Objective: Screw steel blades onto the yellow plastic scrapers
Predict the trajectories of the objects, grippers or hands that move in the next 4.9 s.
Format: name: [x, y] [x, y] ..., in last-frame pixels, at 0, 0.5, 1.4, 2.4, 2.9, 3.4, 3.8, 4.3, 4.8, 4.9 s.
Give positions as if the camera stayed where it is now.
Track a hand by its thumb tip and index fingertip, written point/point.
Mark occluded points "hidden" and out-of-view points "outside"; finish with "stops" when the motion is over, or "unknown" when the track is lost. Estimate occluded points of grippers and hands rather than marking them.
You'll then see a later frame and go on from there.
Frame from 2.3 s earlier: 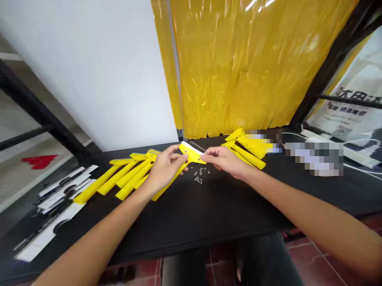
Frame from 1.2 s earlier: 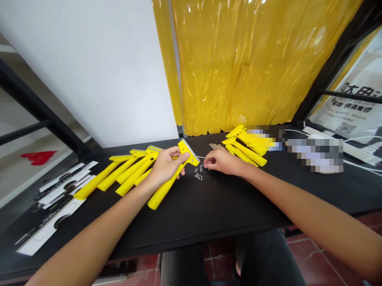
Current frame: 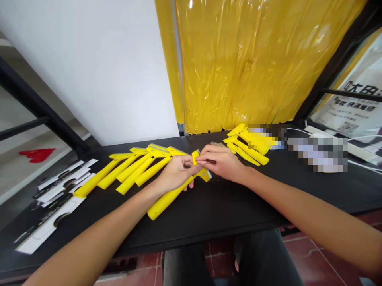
yellow plastic scraper: [178, 188] [179, 186] [180, 165] [175, 173] [180, 182] [182, 185] [177, 178] [176, 176] stops
small screwdriver: [209, 161] [205, 149] [210, 145] [219, 144] [213, 147] [209, 150] [205, 142] [212, 148] stops
left hand: [207, 166]/[198, 171] [206, 165]/[200, 169] [186, 167]/[197, 153] [192, 156]/[195, 158] [199, 159]/[200, 161] [202, 164]/[203, 164] [191, 158]/[194, 163] [190, 156]/[193, 161] stops
right hand: [201, 162]/[196, 165] [198, 159]/[197, 150] [201, 152]/[209, 160] [202, 155]/[199, 152] [199, 156]/[197, 155] [198, 161]/[201, 155] [209, 146]/[202, 145] [210, 150]/[210, 152] stops

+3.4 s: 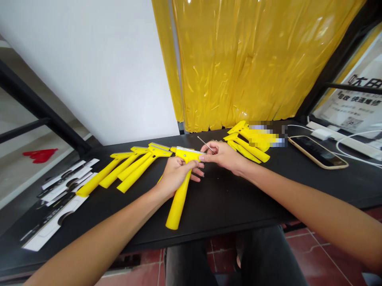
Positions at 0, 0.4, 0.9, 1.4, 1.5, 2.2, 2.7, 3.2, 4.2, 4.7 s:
yellow plastic scraper: [182, 183] [177, 176] [176, 174] [175, 173] [176, 173] [175, 174] [170, 170] [166, 157] [168, 149] [168, 150]
small screwdriver: [209, 148] [205, 140] [211, 146] [210, 147] [210, 148] [209, 149] [210, 147] [204, 143] [199, 148] [200, 146]
left hand: [202, 162]/[203, 162] [191, 156]/[194, 161] [189, 154]/[193, 159] [189, 153]/[192, 159] [189, 153]/[192, 158] [188, 152]/[191, 158] [187, 152]/[187, 160] [179, 146]/[179, 146] [176, 144]/[177, 136] [177, 145]/[176, 136]
right hand: [197, 159]/[201, 153] [208, 144]/[201, 143] [209, 148]/[209, 150] [209, 150]/[209, 152] [209, 150]/[209, 152] [208, 152]/[209, 154] [209, 148]/[209, 149] [206, 146]/[207, 145] [201, 146]/[203, 161] [204, 142]/[205, 155]

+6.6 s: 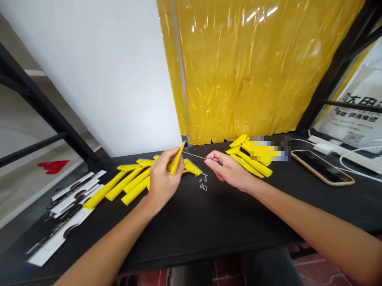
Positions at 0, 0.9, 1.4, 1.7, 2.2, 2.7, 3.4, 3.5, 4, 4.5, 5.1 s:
yellow plastic scraper: [175, 165] [177, 169] [175, 169] [175, 162] [151, 169] [154, 170] [146, 182] stops
yellow plastic scraper: [250, 160] [250, 160] [250, 160] [250, 160] [252, 161] [252, 158] [198, 179] [192, 177] [178, 171] [177, 174] [179, 184]
small screwdriver: [204, 158] [206, 159] [206, 163] [203, 162] [243, 149] [242, 148] [206, 165] [206, 159] [228, 158] [225, 161] [225, 164]
left hand: [181, 161]/[181, 151] [184, 165]/[186, 150] [184, 166]/[185, 149] [178, 159]/[183, 145] [156, 165]/[155, 162] [155, 165]/[154, 156] [195, 162]/[201, 163] [190, 159]/[195, 164] [178, 157]/[180, 157] [179, 156]/[181, 159] [195, 166]/[191, 174]
right hand: [205, 161]/[207, 165] [208, 162]/[208, 168] [208, 164]/[214, 173] [208, 163]/[207, 170] [238, 154]/[246, 153] [240, 154]/[246, 153] [197, 170]/[206, 178] [203, 162]/[203, 172] [221, 161]/[230, 163] [223, 170]/[229, 167] [228, 170]/[230, 169]

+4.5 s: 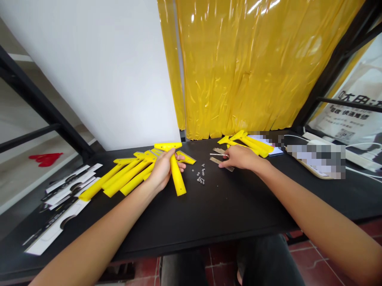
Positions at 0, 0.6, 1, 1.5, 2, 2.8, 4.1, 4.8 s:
yellow plastic scraper: [174, 167] [177, 176] [179, 178] [172, 189] [171, 191] [168, 182] [169, 192] [169, 190]
small screwdriver: [222, 155] [222, 158] [220, 153] [206, 158] [206, 162] [209, 156] [221, 144] [206, 158]
steel blade: [221, 164] [216, 161] [217, 157] [198, 166] [198, 168] [188, 162] [197, 168] [197, 170]
yellow plastic clamp plate: [230, 161] [230, 161] [230, 161] [230, 161] [230, 161] [230, 161] [212, 147] [196, 160]
left hand: [176, 149]/[178, 153] [193, 159]/[189, 167] [195, 163]/[194, 170] [198, 174]/[197, 177] [200, 172]/[192, 187] [190, 165]/[186, 178] [198, 170]/[193, 184] [196, 171]/[195, 178]
right hand: [220, 164]/[226, 161] [225, 164]/[226, 163] [223, 159]/[224, 161] [198, 171]/[199, 168] [197, 174]/[201, 173] [206, 165]/[204, 163] [212, 148]/[215, 149] [198, 167]/[196, 156]

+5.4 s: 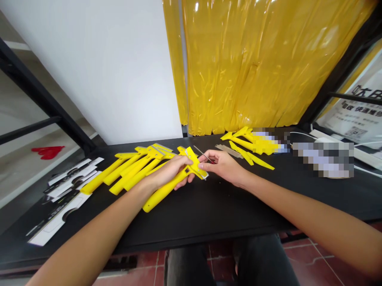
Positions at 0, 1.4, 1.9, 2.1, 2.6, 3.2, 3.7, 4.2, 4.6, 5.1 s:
small screwdriver: [206, 156] [205, 157] [206, 156] [206, 156] [206, 157] [209, 155] [208, 161] [212, 149] [206, 156] [204, 157]
steel blade: [199, 164] [202, 163] [202, 164] [202, 163] [202, 165] [195, 160] [195, 159] stops
left hand: [194, 162]/[193, 177] [202, 167]/[193, 178] [202, 171]/[193, 179] [201, 170]/[194, 176] [201, 170]/[193, 178] [196, 163]/[186, 171] [195, 163]/[188, 172] [198, 159]/[191, 170] [200, 160]/[194, 174] [201, 163]/[195, 176]
right hand: [198, 168]/[200, 164] [199, 168]/[204, 164] [199, 168]/[205, 166] [199, 167]/[204, 165] [199, 169]/[203, 167] [207, 166]/[206, 165] [208, 170]/[204, 171] [203, 159]/[202, 160] [199, 166]/[200, 168] [199, 167]/[202, 168]

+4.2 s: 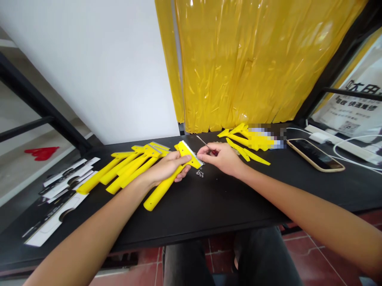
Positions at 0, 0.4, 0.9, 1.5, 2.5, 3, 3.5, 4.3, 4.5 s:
yellow plastic scraper: [169, 178] [171, 180] [172, 183] [168, 181] [175, 168] [167, 172] [173, 171] [180, 179] [180, 180]
small screwdriver: [208, 146] [201, 153] [200, 154] [201, 157] [203, 153] [209, 146] [211, 141] [202, 148] [202, 149]
steel blade: [192, 153] [190, 151] [191, 154] [194, 157] [197, 153] [188, 144] [193, 148] hidden hidden
left hand: [194, 156]/[187, 167] [195, 157]/[190, 171] [196, 160]/[191, 173] [196, 161]/[192, 174] [190, 165]/[194, 162] [187, 152]/[179, 152] [191, 154]/[183, 153] [200, 161]/[193, 160] [201, 162]/[194, 161]
right hand: [198, 156]/[198, 157] [195, 163]/[196, 165] [195, 164]/[198, 165] [193, 168]/[197, 168] [196, 161]/[202, 162] [206, 153]/[205, 152] [205, 148]/[205, 149] [196, 155]/[198, 158] [196, 156]/[200, 156]

